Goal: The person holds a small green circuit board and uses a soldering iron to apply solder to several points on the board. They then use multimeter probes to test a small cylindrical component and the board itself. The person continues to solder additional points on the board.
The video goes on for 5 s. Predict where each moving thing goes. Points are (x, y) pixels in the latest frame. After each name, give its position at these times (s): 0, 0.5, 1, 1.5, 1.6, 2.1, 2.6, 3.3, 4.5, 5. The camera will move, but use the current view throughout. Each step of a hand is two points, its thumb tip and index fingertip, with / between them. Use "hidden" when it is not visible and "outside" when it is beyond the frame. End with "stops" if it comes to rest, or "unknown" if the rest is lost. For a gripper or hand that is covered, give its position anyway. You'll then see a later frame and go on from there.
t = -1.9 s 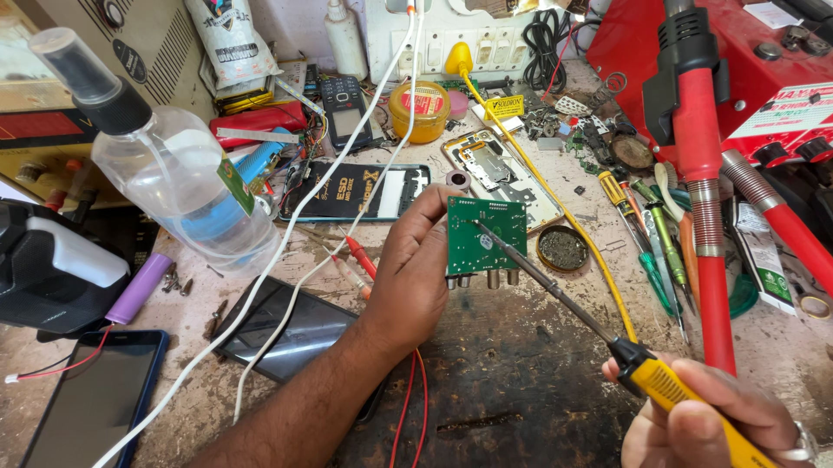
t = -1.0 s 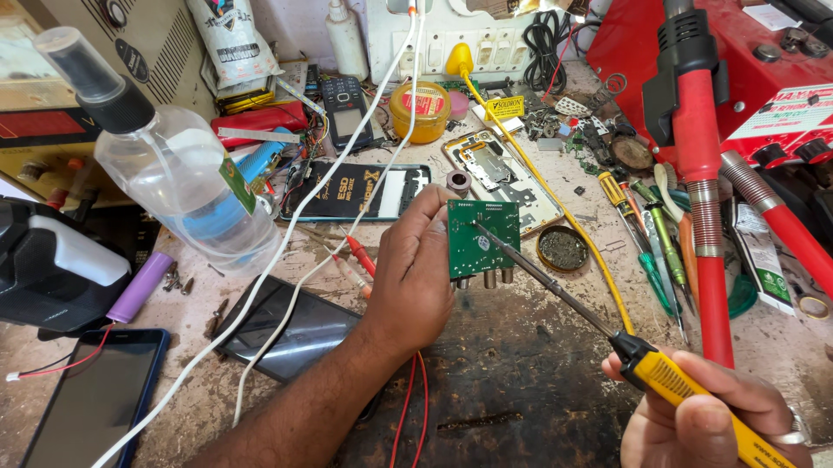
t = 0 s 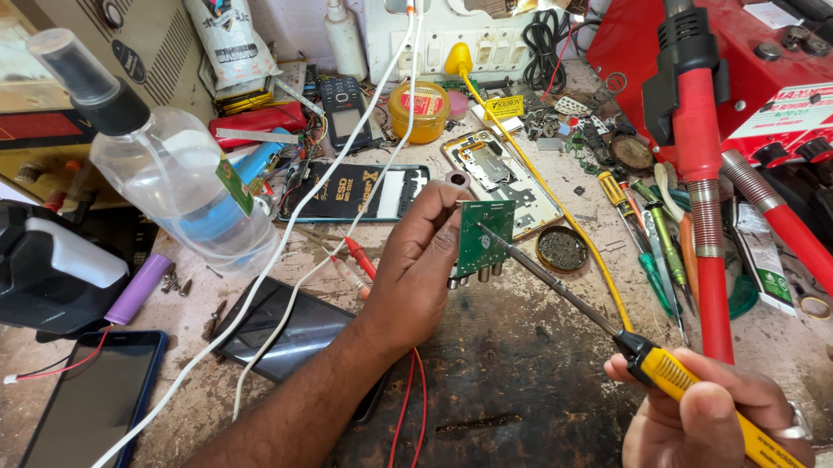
small green circuit board: (485, 238) (488, 230) (488, 232) (483, 238) (484, 238) (502, 219) (495, 222) (493, 230) (472, 263) (462, 275)
yellow soldering iron: (661, 368) (670, 358) (664, 364) (658, 365) (657, 364) (677, 343) (647, 365) (660, 360) (791, 265) (778, 38)
left hand: (461, 216)/(481, 222) (458, 212)/(476, 214) (458, 209)/(475, 216) (452, 213)/(471, 224) (452, 212)/(472, 222) (469, 224)/(490, 198) (459, 206)/(484, 195) (469, 218)/(476, 219) (463, 249)/(473, 234) (492, 217)/(499, 202)
right hand: (726, 390)/(690, 391) (732, 387)/(693, 376) (723, 395)/(694, 391) (723, 394)/(695, 390) (722, 392)/(692, 386) (738, 364)/(692, 353) (705, 393)/(684, 391) (720, 386)/(694, 383) (797, 307)/(821, 275) (741, 34)/(767, 34)

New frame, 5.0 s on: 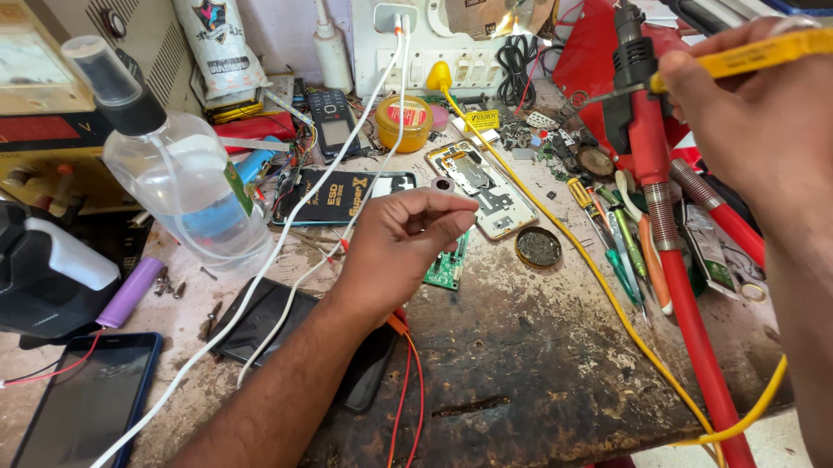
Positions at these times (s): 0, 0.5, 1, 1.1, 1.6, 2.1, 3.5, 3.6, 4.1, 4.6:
yellow soldering iron: (703, 68) (674, 58) (643, 55) (618, 70) (592, 105) stops
left hand: (471, 221)/(476, 207) (472, 230)/(443, 164) (476, 233)/(460, 174) (478, 233)/(466, 176) (485, 238)/(472, 178) (493, 252)/(484, 197) (484, 247)/(489, 225) (483, 249)/(489, 226) (485, 251)/(500, 223) (488, 250)/(505, 207)
right hand: (675, 63)/(696, 64) (644, 63)/(664, 57) (599, 75)/(627, 70) (584, 91)/(612, 71) (525, 238)/(510, 230) (524, 251)/(513, 247) (523, 239)/(506, 242) (524, 241)/(505, 241) (530, 247)/(506, 247) (518, 246)/(502, 234)

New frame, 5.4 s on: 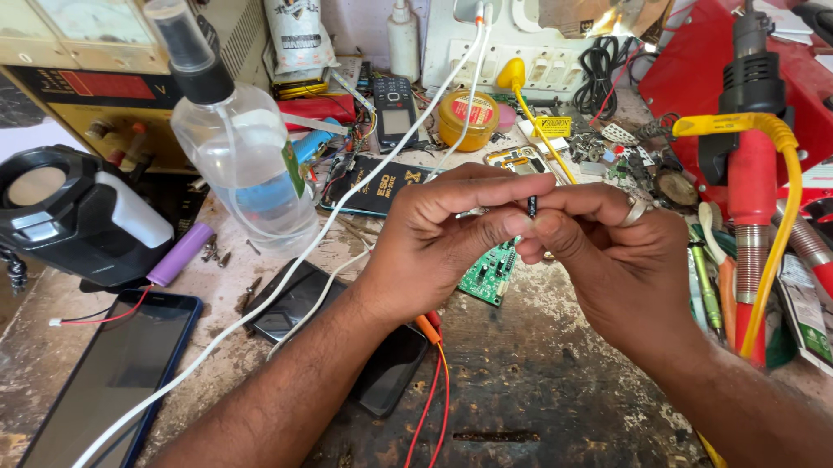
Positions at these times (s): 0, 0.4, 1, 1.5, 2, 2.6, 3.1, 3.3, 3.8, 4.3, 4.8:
small black cylindrical capacitor: (532, 205) (531, 207) (532, 205) (530, 212) (538, 215) (537, 224) (530, 218) (524, 209) (508, 185) (491, 160) (493, 173)
red alligator-clip test lead: (433, 317) (433, 317) (433, 317) (433, 317) (433, 317) (433, 317) (433, 317) (433, 317) (496, 259) (565, 195) (538, 216)
orange-handled test probe: (427, 328) (427, 328) (427, 328) (427, 328) (427, 328) (427, 328) (427, 328) (427, 328) (501, 281) (584, 229) (591, 237)
left hand: (518, 228)/(536, 189) (516, 227)/(534, 191) (515, 215)/(538, 191) (512, 210)/(526, 199) (519, 219)/(542, 205) (514, 225)/(525, 221) (515, 221)/(521, 217) (497, 206)/(499, 201) (421, 138)/(429, 131) (475, 171)/(479, 154) (483, 190)/(480, 174)
right hand: (545, 226)/(535, 208) (546, 225)/(531, 209) (548, 220)/(524, 214) (551, 229)/(519, 225) (557, 229)/(529, 227) (560, 233)/(534, 242) (542, 225)/(523, 242) (518, 228)/(505, 240) (405, 295)/(418, 291) (569, 214)/(580, 174) (567, 240)/(558, 222)

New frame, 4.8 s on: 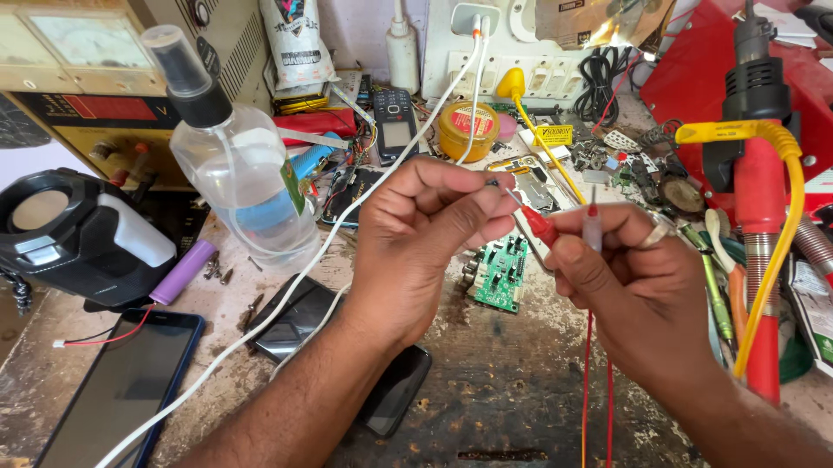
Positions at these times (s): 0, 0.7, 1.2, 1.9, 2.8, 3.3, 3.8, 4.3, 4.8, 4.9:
small black cylindrical capacitor: (493, 185) (497, 189) (496, 200) (504, 206) (498, 207) stops
red alligator-clip test lead: (539, 226) (531, 224) (525, 240) (515, 256) (502, 258) stops
orange-handled test probe: (592, 247) (582, 246) (571, 256) (552, 260) (642, 314) (594, 303) stops
left hand: (484, 201)/(480, 186) (491, 205)/(483, 188) (503, 218)/(484, 200) stops
right hand: (569, 248)/(560, 230) (559, 249)/(550, 231) (544, 258)/(538, 237) (551, 279)/(560, 228) (600, 280)/(611, 236) (553, 287)/(575, 252) (547, 285)/(566, 252) (552, 285)/(585, 254) stops

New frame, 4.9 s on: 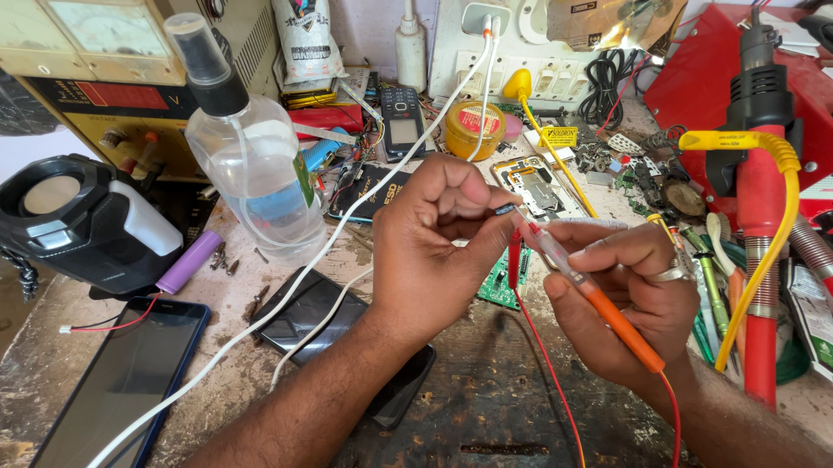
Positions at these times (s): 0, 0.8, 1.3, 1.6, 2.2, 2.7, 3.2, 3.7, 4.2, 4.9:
red alligator-clip test lead: (514, 257) (532, 245) (543, 232) (545, 232) (542, 238) (541, 236) (542, 237) (538, 246) (544, 272) (544, 270)
orange-handled test probe: (597, 299) (605, 271) (624, 269) (628, 269) (620, 269) (625, 269) (626, 270) (613, 270) (677, 290) (638, 276)
left hand: (513, 217)/(485, 197) (517, 222)/(500, 204) (508, 218)/(519, 184) (511, 220)/(527, 190) (515, 224)/(527, 198) (512, 216)/(529, 196) (512, 220)/(528, 198) (520, 231)/(525, 207) stops
right hand: (556, 284)/(588, 257) (534, 268)/(549, 242) (548, 260)/(567, 231) (548, 260)/(572, 230) (539, 261)/(563, 233) (543, 263)/(571, 231) (542, 263)/(573, 232) (534, 270)/(564, 238) (635, 271)/(630, 227) (589, 272)/(595, 239)

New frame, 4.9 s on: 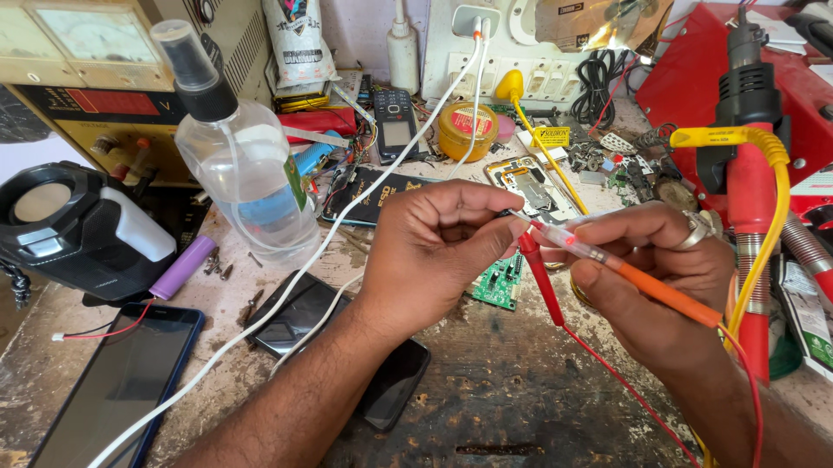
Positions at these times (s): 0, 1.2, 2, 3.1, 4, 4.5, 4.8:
red alligator-clip test lead: (538, 269) (532, 236) (542, 232) (533, 237) (534, 257) stops
orange-handled test probe: (631, 273) (622, 266) (638, 257) (619, 258) (616, 288) stops
left hand: (512, 229)/(517, 209) (506, 223)/(509, 198) (505, 224)/(501, 199) (509, 221)/(504, 203) stops
right hand: (583, 270)/(587, 237) (542, 256)/(564, 234) (556, 253)/(573, 225) (545, 260)/(562, 227) (573, 280)/(584, 242) stops

